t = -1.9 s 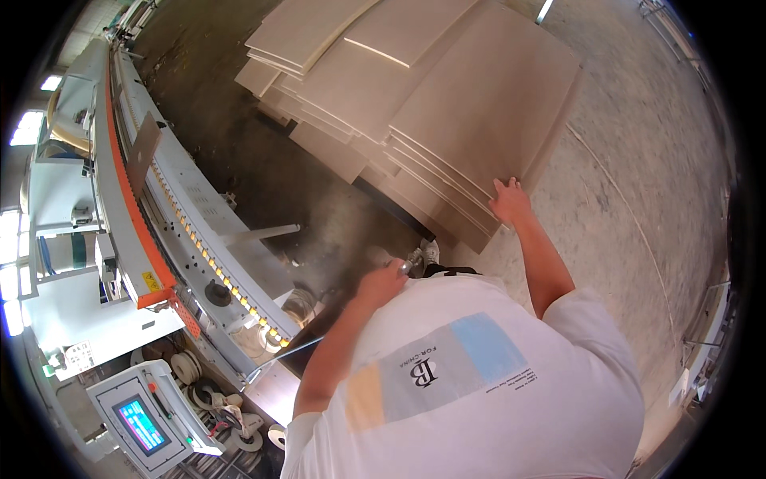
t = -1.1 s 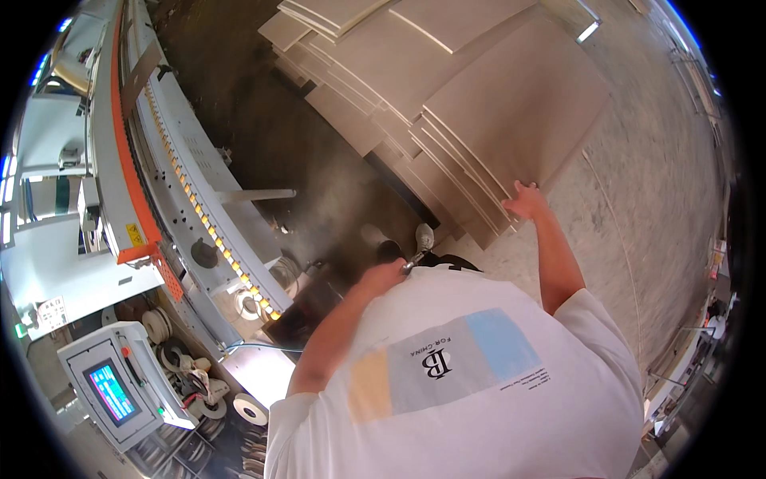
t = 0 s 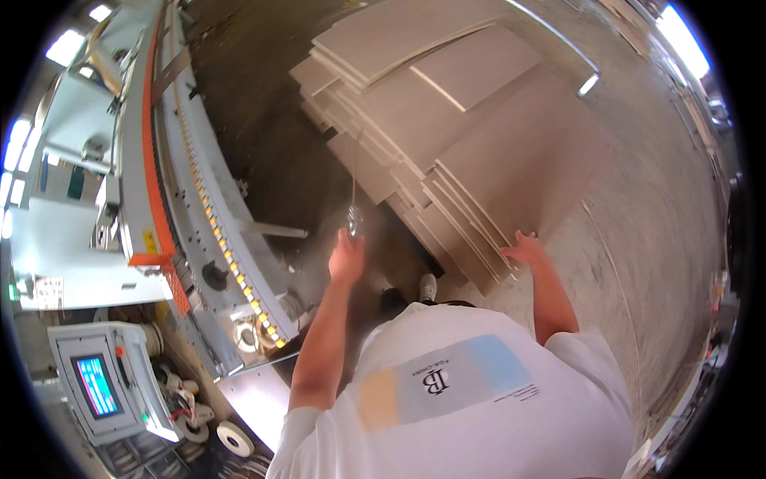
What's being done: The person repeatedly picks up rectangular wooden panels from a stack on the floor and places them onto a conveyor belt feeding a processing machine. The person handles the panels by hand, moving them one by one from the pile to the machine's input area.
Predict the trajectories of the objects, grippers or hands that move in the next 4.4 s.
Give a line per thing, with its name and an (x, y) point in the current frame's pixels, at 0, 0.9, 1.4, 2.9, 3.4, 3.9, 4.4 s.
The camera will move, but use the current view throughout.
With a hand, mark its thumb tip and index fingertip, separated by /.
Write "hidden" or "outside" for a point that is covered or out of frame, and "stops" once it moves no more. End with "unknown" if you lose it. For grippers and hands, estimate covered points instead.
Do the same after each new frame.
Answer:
metal air blow gun: (354, 223) (349, 322) (302, 369) (191, 407) (186, 416) stops
left hand: (362, 238)/(350, 232) (351, 332)/(341, 324) (311, 367)/(303, 355) (202, 400)/(206, 398) (339, 331)/(340, 321) (366, 346)/(361, 338) (373, 334)/(374, 330)
right hand: (503, 251)/(521, 233) (499, 241)/(515, 228) (427, 222)/(427, 237) (441, 298)/(442, 297) (495, 259)/(492, 261) (527, 239)/(521, 243) (524, 245)/(511, 251)

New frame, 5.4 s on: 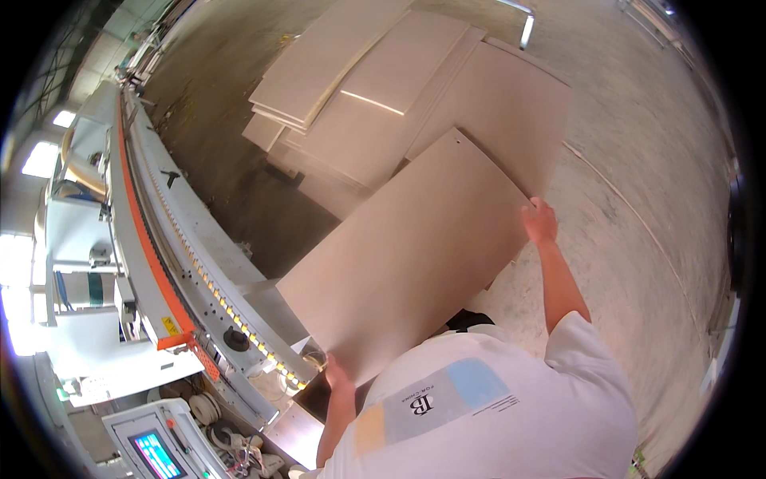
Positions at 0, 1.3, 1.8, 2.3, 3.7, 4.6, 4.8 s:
large beige wooden panel: (405, 254) (263, 365) (253, 370) (232, 357) (187, 219) stops
large beige wooden panel: (509, 108) (509, 108) (509, 108) (509, 108) (509, 108) (493, 132) (492, 131)
left hand: (329, 352)/(340, 347) (282, 413)/(274, 416) (301, 408)/(298, 407) (285, 400)/(281, 399) (293, 356)/(289, 352) (385, 392)/(381, 392) (386, 399)/(384, 400)
right hand: (525, 207)/(532, 205) (414, 237)/(421, 242) (368, 257)/(374, 261) (342, 249)/(348, 254) (429, 284)/(432, 287) (528, 207)/(523, 214) (528, 204)/(522, 212)

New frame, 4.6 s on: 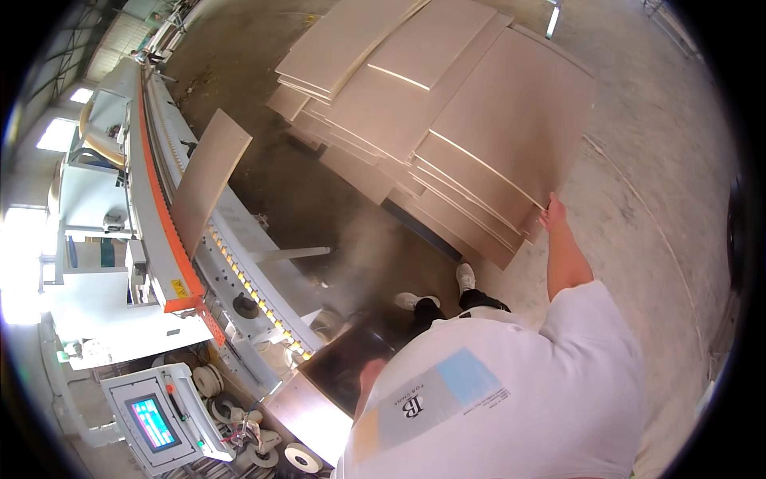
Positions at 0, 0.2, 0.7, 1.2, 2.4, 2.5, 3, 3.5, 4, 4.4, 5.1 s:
large beige wooden panel: (517, 114) (516, 111) (509, 139) (456, 209) (300, 306) (284, 319) (262, 327) (244, 317) (247, 271) (171, 151) (171, 151)
left hand: (392, 367)/(387, 368) (392, 375)/(389, 377) (429, 277)/(435, 275) (374, 304)/(382, 303) (296, 367)/(304, 372) (289, 379)/(287, 383) (305, 377)/(301, 376) (282, 367)/(280, 364) (285, 326)/(286, 320) (297, 318)/(297, 314) (295, 325)/(295, 323)
right hand: (548, 192)/(544, 198) (549, 187)/(543, 196) (513, 237)/(500, 244) (534, 219)/(540, 210) (420, 225)/(430, 233) (401, 233)/(406, 242) (355, 278)/(361, 269) (333, 268)/(341, 259) (309, 234)/(318, 228) (422, 252)/(427, 247) (462, 281)/(464, 283)

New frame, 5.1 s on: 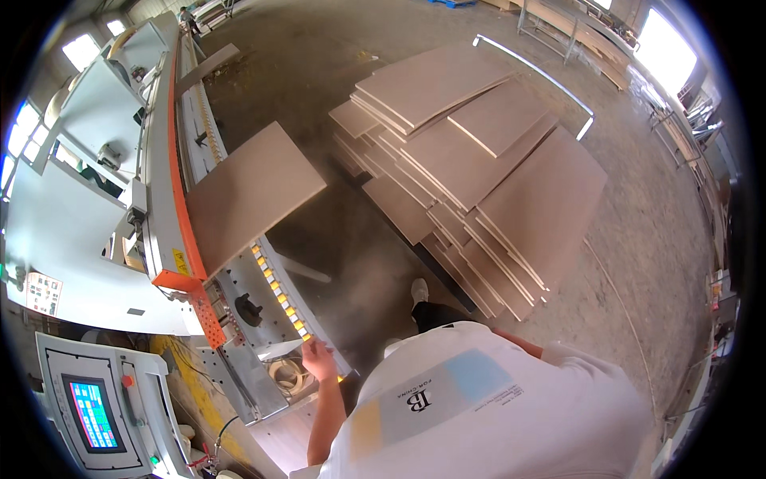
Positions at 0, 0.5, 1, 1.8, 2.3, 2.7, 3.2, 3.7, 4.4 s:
narrow beige wooden panel: (500, 116) (500, 116) (502, 116) (472, 152) (436, 198) (412, 234) (337, 278) (295, 306) (278, 280)
left hand: (318, 342)/(319, 340) (315, 344)/(316, 342) (376, 338)/(371, 332) (411, 232)/(416, 237) (383, 258)/(386, 267) (346, 295)/(351, 303) (288, 349)/(272, 353) (301, 357)/(285, 364) (276, 331)/(266, 330)
right hand: (480, 329)/(480, 331) (476, 254)/(479, 261) (483, 151)/(491, 145) (437, 224)/(439, 211) (487, 174)/(493, 167) (488, 187)/(496, 204) (419, 221)/(423, 234) (378, 279)/(386, 270) (355, 253)/(365, 247)

